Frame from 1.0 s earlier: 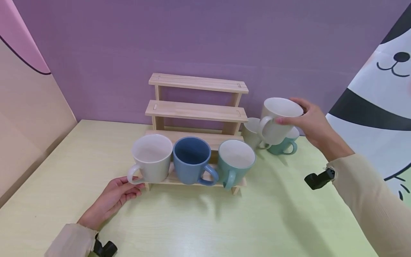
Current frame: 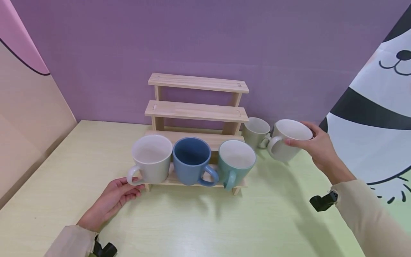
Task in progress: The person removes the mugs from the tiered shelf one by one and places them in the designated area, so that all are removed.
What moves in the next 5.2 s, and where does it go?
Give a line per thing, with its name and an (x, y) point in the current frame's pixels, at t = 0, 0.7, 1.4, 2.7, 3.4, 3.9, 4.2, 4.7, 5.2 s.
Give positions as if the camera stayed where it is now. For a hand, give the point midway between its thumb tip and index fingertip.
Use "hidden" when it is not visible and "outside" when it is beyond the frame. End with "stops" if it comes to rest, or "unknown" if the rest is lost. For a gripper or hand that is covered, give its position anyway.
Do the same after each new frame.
white ceramic mug: (288, 140) (291, 151) (295, 157) stops
right hand: (296, 132) (296, 144) (301, 149) (306, 152) (307, 152) (311, 149) (308, 148) (298, 145) (284, 145)

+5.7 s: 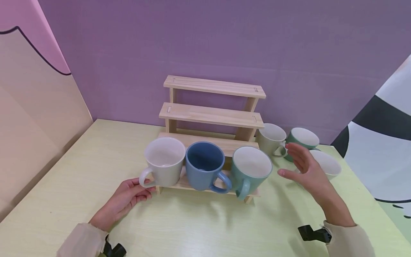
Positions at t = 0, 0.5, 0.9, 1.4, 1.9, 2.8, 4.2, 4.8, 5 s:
light teal mug with white interior: (250, 170) (250, 170) (250, 170) (250, 170) (250, 170) (250, 170) (267, 170) (280, 172) (282, 172)
right hand: (288, 155) (277, 158) (268, 160) (258, 159) (257, 160) (258, 159) (277, 160) (290, 161) (292, 161)

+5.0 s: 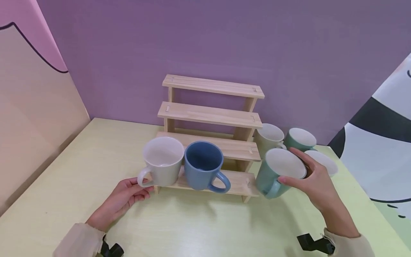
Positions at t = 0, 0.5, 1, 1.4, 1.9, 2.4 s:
light teal mug with white interior: (280, 171) (280, 170) (277, 168) (273, 166) stops
right hand: (290, 161) (290, 159) (286, 156) (282, 156) stops

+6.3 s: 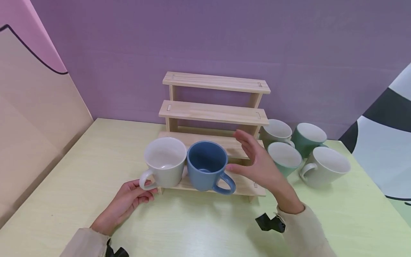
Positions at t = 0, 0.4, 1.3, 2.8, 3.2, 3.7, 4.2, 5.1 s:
blue ceramic mug: (207, 165) (207, 165) (207, 165) (206, 165) (209, 167) (212, 169) (216, 171) (230, 174)

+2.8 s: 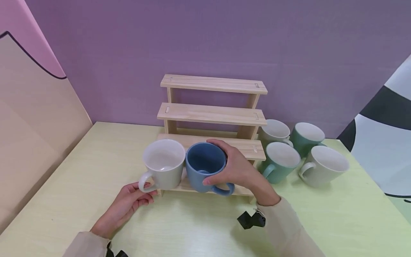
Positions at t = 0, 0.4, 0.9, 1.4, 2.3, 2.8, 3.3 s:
blue ceramic mug: (205, 166) (208, 168) (211, 170) (216, 172) (229, 175) (235, 178) (242, 180)
right hand: (211, 159) (214, 160) (217, 163) (221, 164) (235, 167) (241, 170) (248, 171)

